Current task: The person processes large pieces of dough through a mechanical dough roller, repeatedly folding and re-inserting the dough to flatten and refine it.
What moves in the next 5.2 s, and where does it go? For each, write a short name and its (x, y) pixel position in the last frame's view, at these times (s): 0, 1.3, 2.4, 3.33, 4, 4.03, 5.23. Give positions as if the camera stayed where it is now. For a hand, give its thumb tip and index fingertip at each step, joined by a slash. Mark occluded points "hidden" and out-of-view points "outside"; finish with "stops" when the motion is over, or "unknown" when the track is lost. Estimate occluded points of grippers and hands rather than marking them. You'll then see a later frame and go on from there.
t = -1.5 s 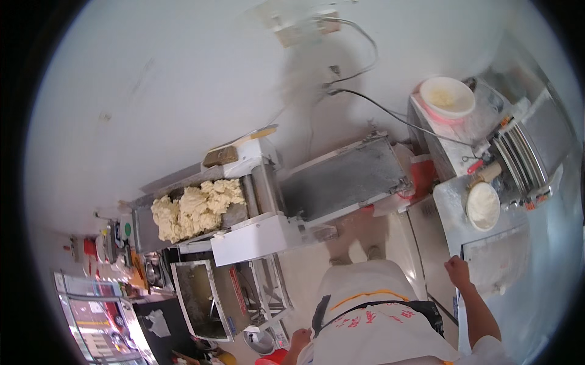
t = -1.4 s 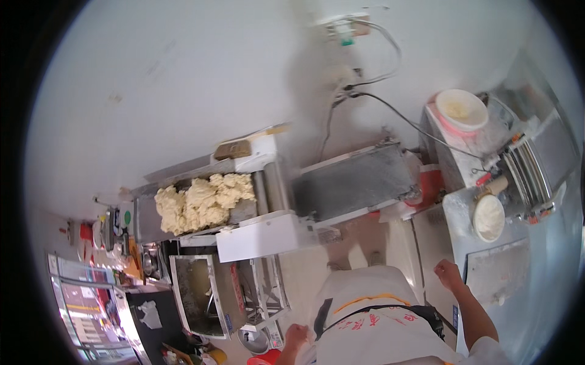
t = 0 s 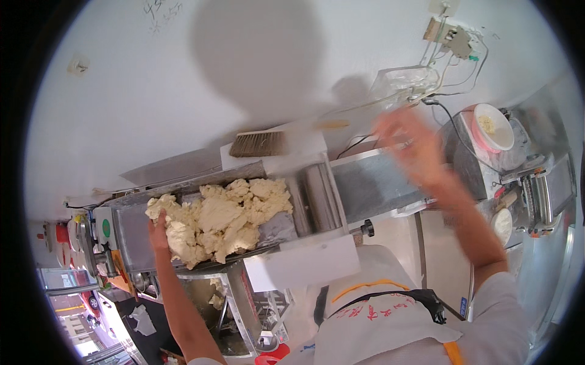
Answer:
lumpy pale dough mass: (219, 217) (237, 215) (243, 214) (247, 213) (249, 212) stops
left hand: (163, 211)/(154, 216) (207, 200)/(187, 203) (209, 200)/(190, 203) (214, 198)/(193, 203) (216, 202)/(204, 199) (216, 201)/(203, 198) (213, 194)/(197, 190)
right hand: (381, 141)/(381, 128) (242, 203)/(252, 210) (286, 215)/(286, 210) (290, 217)/(292, 217) (277, 192)/(281, 194) (277, 192)/(281, 193) (294, 183)/(299, 182)

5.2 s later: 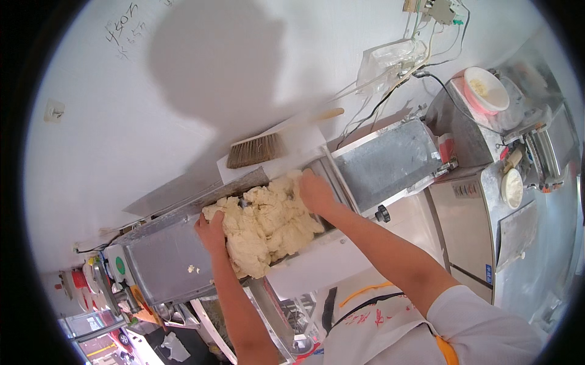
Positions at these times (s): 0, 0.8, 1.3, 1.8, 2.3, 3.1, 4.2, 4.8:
left hand: (221, 214)/(204, 213) (223, 214)/(215, 211) (229, 210)/(217, 207) (270, 255)/(233, 233) (232, 250)/(221, 230) (231, 242)/(220, 218) (252, 225)/(243, 211) (249, 234)/(222, 211)
right hand: (301, 185)/(305, 183) (284, 223)/(286, 234) (288, 221)/(294, 224) (297, 211)/(304, 214) (291, 220)/(293, 224) (286, 229)/(291, 232) (277, 191)/(280, 197) (283, 180)/(287, 183)

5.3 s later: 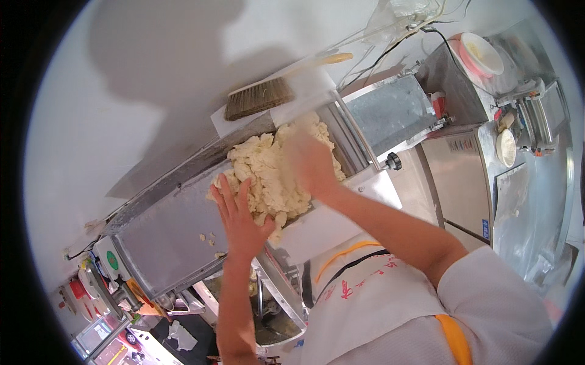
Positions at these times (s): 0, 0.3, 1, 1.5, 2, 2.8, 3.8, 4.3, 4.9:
lumpy pale dough mass: (272, 173) (273, 173) (270, 177) (281, 173) (272, 174) (278, 173) (284, 169) (283, 173) (280, 173)
left hand: (263, 217)/(249, 181) (246, 216)/(244, 182) (254, 211)/(256, 181) (257, 204)/(262, 179) (258, 209)/(262, 180) (261, 170)/(232, 169) (261, 176)/(245, 172) (231, 230)/(227, 220) (266, 229)/(248, 196)
right hand: (290, 148)/(291, 146) (292, 163)/(290, 151) (299, 144)/(295, 137) (270, 157)/(270, 147) (298, 158)/(296, 151) (311, 142)/(309, 138) (302, 132)/(310, 133) (314, 131)/(316, 141) (313, 163)/(312, 158)

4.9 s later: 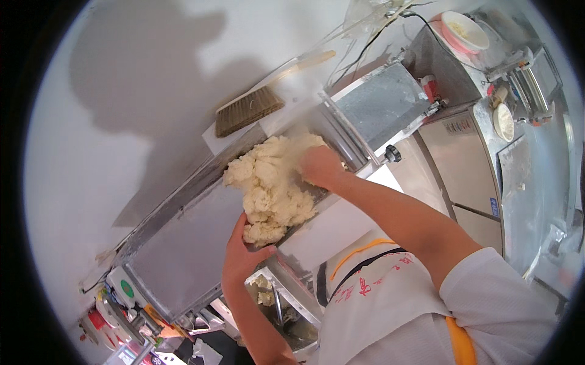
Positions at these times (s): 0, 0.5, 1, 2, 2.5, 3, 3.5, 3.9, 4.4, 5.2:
lumpy pale dough mass: (276, 184) (277, 178) (289, 174) (282, 167) (293, 164) (295, 163) (300, 159) (307, 158) (298, 162) (295, 162)
left hand: (269, 243)/(248, 212) (277, 219)/(264, 205) (290, 201)/(265, 184) (303, 203)/(279, 188) (254, 177)/(241, 166) (272, 181)/(264, 170) (277, 179)/(269, 177) (280, 178)/(274, 175) (278, 175)/(274, 172) (265, 224)/(254, 216)
right hand: (308, 170)/(307, 164) (309, 168)/(307, 166) (315, 216)/(318, 217) (313, 187)/(315, 185) (287, 181)/(291, 183) (306, 163)/(310, 166) (310, 185)/(318, 186) (288, 189)/(297, 195) (295, 161)/(302, 165) (302, 147)/(305, 147)

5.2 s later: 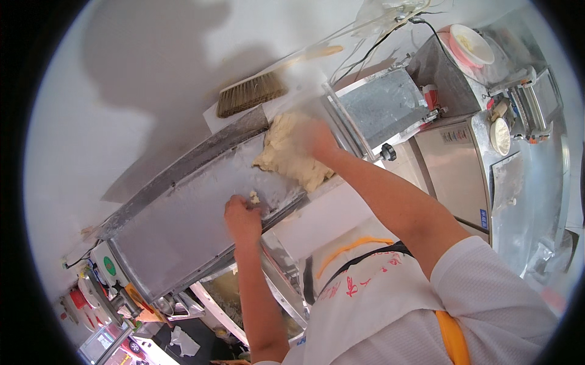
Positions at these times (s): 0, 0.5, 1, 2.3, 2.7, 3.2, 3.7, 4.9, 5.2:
lumpy pale dough mass: (292, 151) (294, 152) (299, 145) (309, 146) (308, 147) (308, 147) (307, 149) (310, 134) (310, 134)
folded dough sheet: hidden hidden hidden hidden hidden hidden (330, 140) (340, 134) (371, 112)
left hand: (257, 209)/(246, 199) (283, 160)/(266, 149) (282, 152)/(275, 145) (281, 137)/(272, 136) (271, 167)/(265, 164) (273, 169)/(278, 167) (282, 147)/(285, 145) (376, 265)/(378, 264) (406, 218)/(408, 215)
right hand: (301, 136)/(304, 137) (302, 145)/(300, 144) (303, 169)/(307, 175) (421, 257)/(421, 257) (418, 267)/(416, 269) (442, 222)/(440, 230) (351, 132)/(352, 129) (346, 129)/(346, 130) (387, 104)/(389, 105)

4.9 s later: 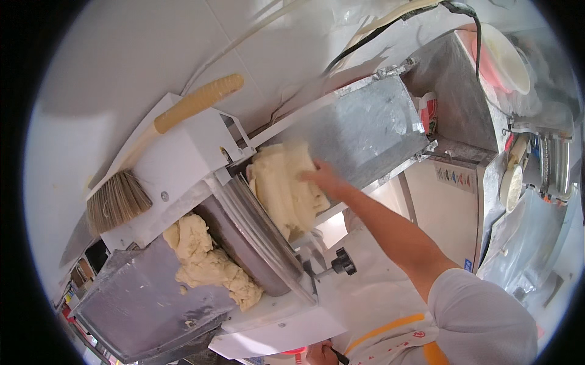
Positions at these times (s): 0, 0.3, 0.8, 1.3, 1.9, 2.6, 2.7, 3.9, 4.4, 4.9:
folded dough sheet: (285, 187) (335, 151) (341, 148) (369, 145) (360, 343) (114, 346) (113, 347) (124, 342) (129, 331) (128, 328)
torn flat piece of dough: hidden hidden hidden hidden hidden hidden hidden hidden (174, 277) (198, 265)
left hand: (325, 349)/(327, 347) (367, 306)/(370, 303) (312, 153)/(293, 162) (357, 138)/(342, 143) (290, 348)/(263, 286) (99, 350)/(103, 331) (101, 352)/(102, 332) (134, 356)/(105, 327) (122, 349)/(103, 321) (124, 346)/(104, 318)
right hand: (294, 178)/(298, 171) (362, 136)/(366, 133) (369, 128)/(360, 129) (391, 130)/(377, 132) (459, 229)/(397, 186) (111, 344)/(110, 320) (109, 342)/(110, 318) (126, 329)/(134, 305) (180, 285)/(172, 266) (194, 259)/(187, 247)

